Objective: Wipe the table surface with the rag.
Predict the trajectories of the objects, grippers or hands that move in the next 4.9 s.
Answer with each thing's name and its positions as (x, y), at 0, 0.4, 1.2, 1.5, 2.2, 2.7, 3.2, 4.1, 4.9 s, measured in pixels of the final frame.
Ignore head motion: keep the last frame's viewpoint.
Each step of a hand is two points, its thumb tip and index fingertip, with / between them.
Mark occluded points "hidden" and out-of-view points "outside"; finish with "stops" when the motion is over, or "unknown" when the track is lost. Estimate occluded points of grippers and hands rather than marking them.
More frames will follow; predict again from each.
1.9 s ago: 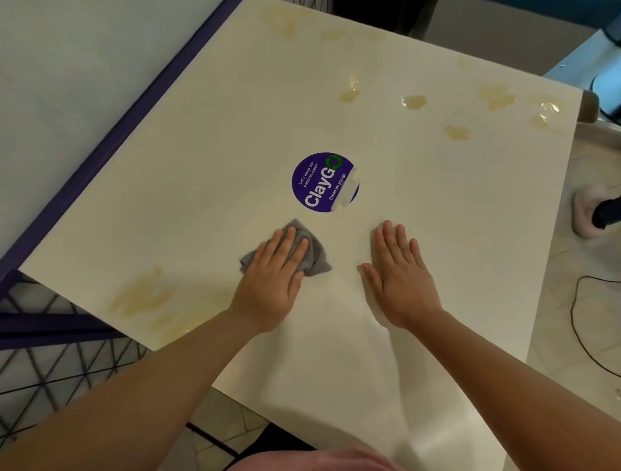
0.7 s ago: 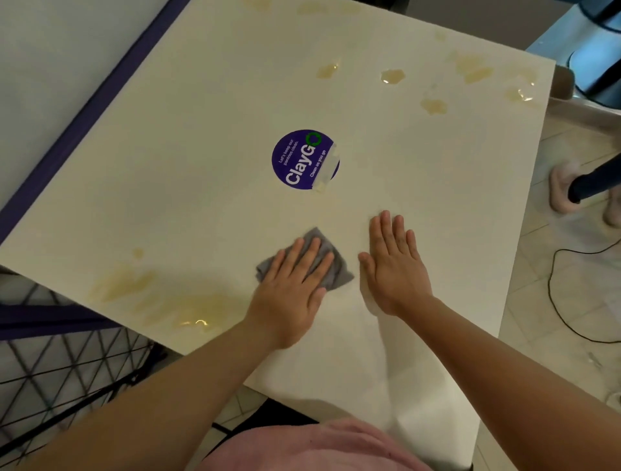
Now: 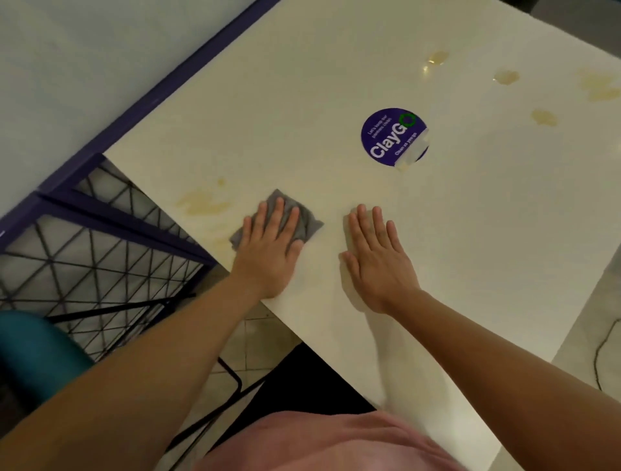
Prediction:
gray rag: (278, 223) (240, 213) (192, 176) (208, 180) (185, 152) (175, 136) (167, 145) (291, 214) (405, 310)
left hand: (299, 237)/(290, 205) (260, 224)/(253, 194) (208, 186)/(206, 158) (226, 196)/(230, 165) (202, 157)/(195, 133) (196, 139)/(186, 116) (184, 154)/(177, 128) (308, 232)/(309, 201) (423, 333)/(420, 294)
right hand: (348, 247)/(356, 210) (329, 242)/(335, 208) (269, 183)/(277, 152) (267, 181)/(275, 151) (267, 181)/(275, 151) (280, 175)/(290, 145) (280, 175)/(290, 146) (386, 272)/(397, 237) (513, 343)/(507, 297)

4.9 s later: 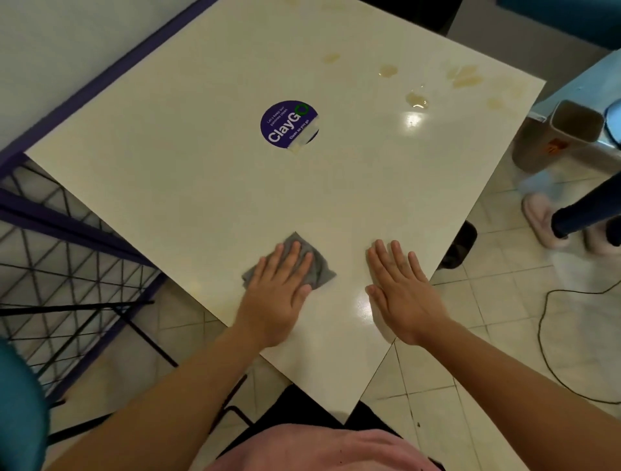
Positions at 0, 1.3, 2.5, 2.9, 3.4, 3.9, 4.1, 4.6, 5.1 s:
gray rag: (290, 266) (442, 209) (505, 88) (499, 88) (479, 88) (459, 81) (475, 61) (477, 71) (516, 82)
left hand: (305, 285)/(305, 253) (440, 160)/(417, 164) (473, 118)/(429, 113) (473, 117)/(435, 106) (459, 111)/(419, 104) (458, 111)/(419, 105) (455, 112)/(419, 103) (453, 115)/(416, 106) (456, 116)/(416, 108)
right hand: (372, 282)/(373, 246) (429, 186)/(421, 157) (488, 105)/(476, 83) (485, 105)/(471, 85) (467, 109)/(452, 86) (449, 99)/(438, 74) (462, 73)/(458, 53) (463, 86)/(459, 62) (508, 101)/(497, 76)

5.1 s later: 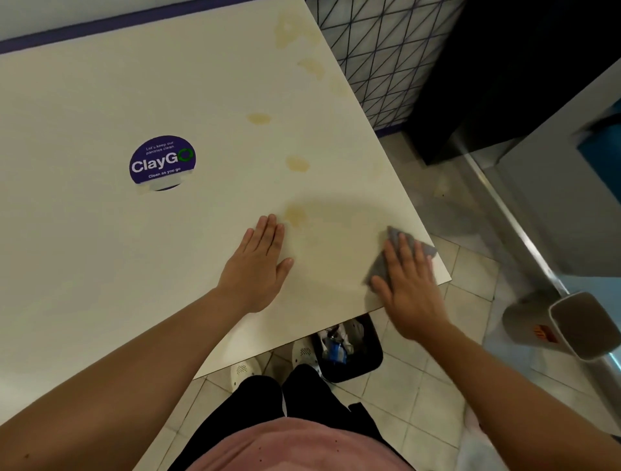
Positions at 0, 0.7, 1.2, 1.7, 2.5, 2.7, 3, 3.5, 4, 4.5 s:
gray rag: (400, 260) (437, 255) (261, 276) (309, 224) (364, 194) (384, 200) (235, 235) (310, 184) (340, 207) (416, 231)
left hand: (290, 257)/(278, 221) (288, 255)/(277, 220) (232, 225)/(222, 195) (258, 231)/(253, 200) (255, 229)/(252, 198) (250, 229)/(246, 198) (215, 241)/(211, 207) (250, 213)/(247, 185) (284, 226)/(279, 196) (300, 243)/(293, 210)
right hand: (374, 275)/(391, 240) (428, 259)/(445, 236) (247, 303)/(235, 265) (284, 244)/(293, 209) (346, 203)/(356, 179) (368, 204)/(379, 185) (221, 257)/(219, 224) (292, 198)/(296, 172) (326, 223)/(325, 197) (396, 239)/(406, 211)

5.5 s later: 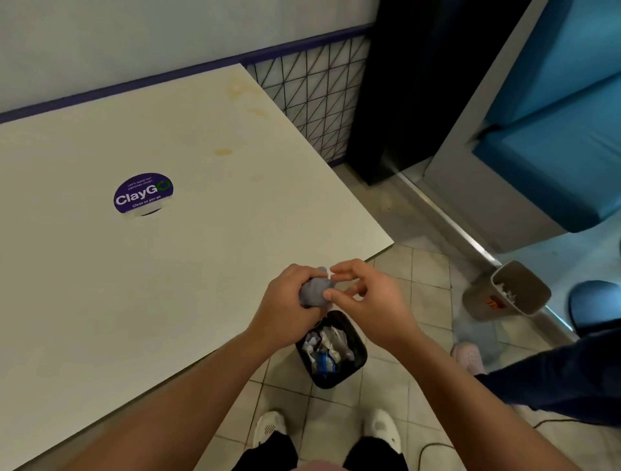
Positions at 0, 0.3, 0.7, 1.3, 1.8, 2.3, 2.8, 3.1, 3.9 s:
gray rag: (315, 292) (355, 278) (389, 247) (345, 176) (320, 118) (218, 139) (225, 146) (210, 158) (223, 167)
left hand: (329, 302)/(329, 274) (370, 290)/(368, 261) (411, 258)/(387, 225) (350, 161)/(321, 151) (309, 101)/(308, 106) (216, 134)/(211, 125) (230, 132)/(207, 135) (211, 144)/(188, 153) (221, 154)/(201, 162)
right hand: (328, 288)/(329, 269) (393, 261)/(387, 251) (416, 232)/(399, 223) (341, 165)/(328, 157) (314, 113)/(301, 100) (249, 115)/(239, 118) (222, 127)/(196, 124) (225, 124)/(202, 125) (227, 126)/(202, 125)

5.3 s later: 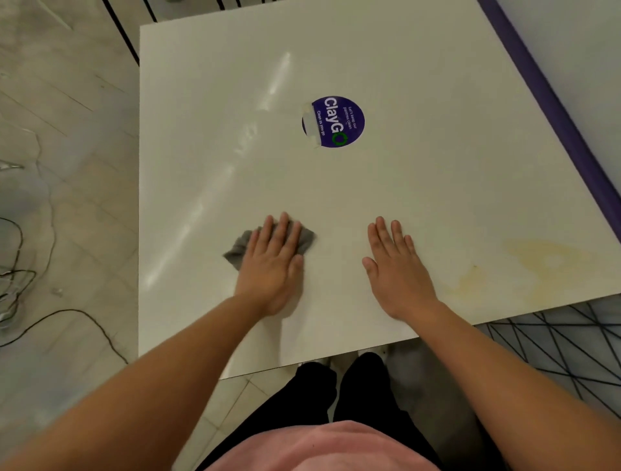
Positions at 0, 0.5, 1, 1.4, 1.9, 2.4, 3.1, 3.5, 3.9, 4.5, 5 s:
gray rag: (269, 244) (294, 260) (304, 288) (342, 212) (387, 264) (424, 261) (478, 262) (516, 294) (522, 265) (553, 240) (578, 240)
left hand: (299, 252)/(296, 219) (322, 275)/(326, 239) (328, 306)/(340, 272) (368, 225)/(374, 196) (410, 288)/(424, 258) (450, 280)/(457, 248) (508, 276)/(513, 243) (522, 246)/(525, 223) (495, 211)/(499, 182) (490, 216)/(499, 188) (490, 216)/(500, 187)
right hand: (368, 255)/(376, 222) (368, 255)/(375, 222) (369, 253)/(376, 221) (446, 270)/(464, 239) (518, 306)/(549, 283) (540, 305)/(575, 281) (541, 305)/(571, 280) (516, 282)/(546, 254) (495, 256)/(520, 229) (521, 233)/(563, 215) (546, 226)/(586, 216)

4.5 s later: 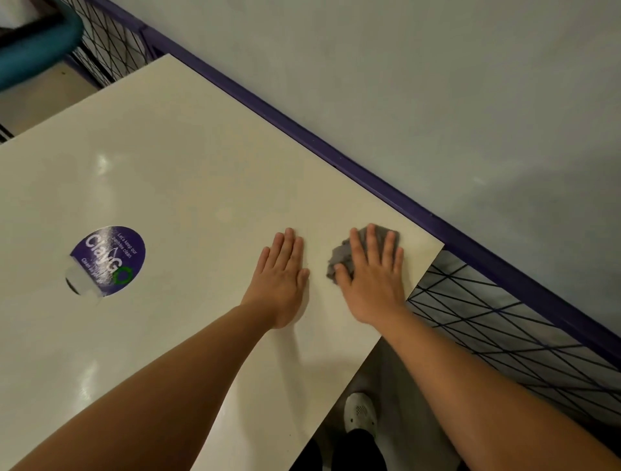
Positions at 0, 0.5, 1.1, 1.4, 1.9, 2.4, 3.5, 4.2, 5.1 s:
gray rag: (363, 253) (380, 240) (402, 254) (374, 280) (412, 257) (367, 283) (332, 271) (304, 267) (382, 271)
left hand: (305, 265)/(298, 234) (305, 265)/(298, 234) (304, 266)/(297, 234) (306, 266)/(297, 234) (306, 268)/(298, 235) (306, 265)/(297, 233) (242, 276)/(231, 248) (246, 304)/(239, 268) (257, 366)/(238, 326)
right hand: (338, 263)/(357, 227) (351, 244)/(374, 215) (379, 253)/(411, 232) (350, 286)/(378, 253) (384, 259)/(416, 236) (349, 301)/(358, 258) (317, 284)/(319, 246) (284, 280)/(289, 244) (364, 280)/(369, 244)

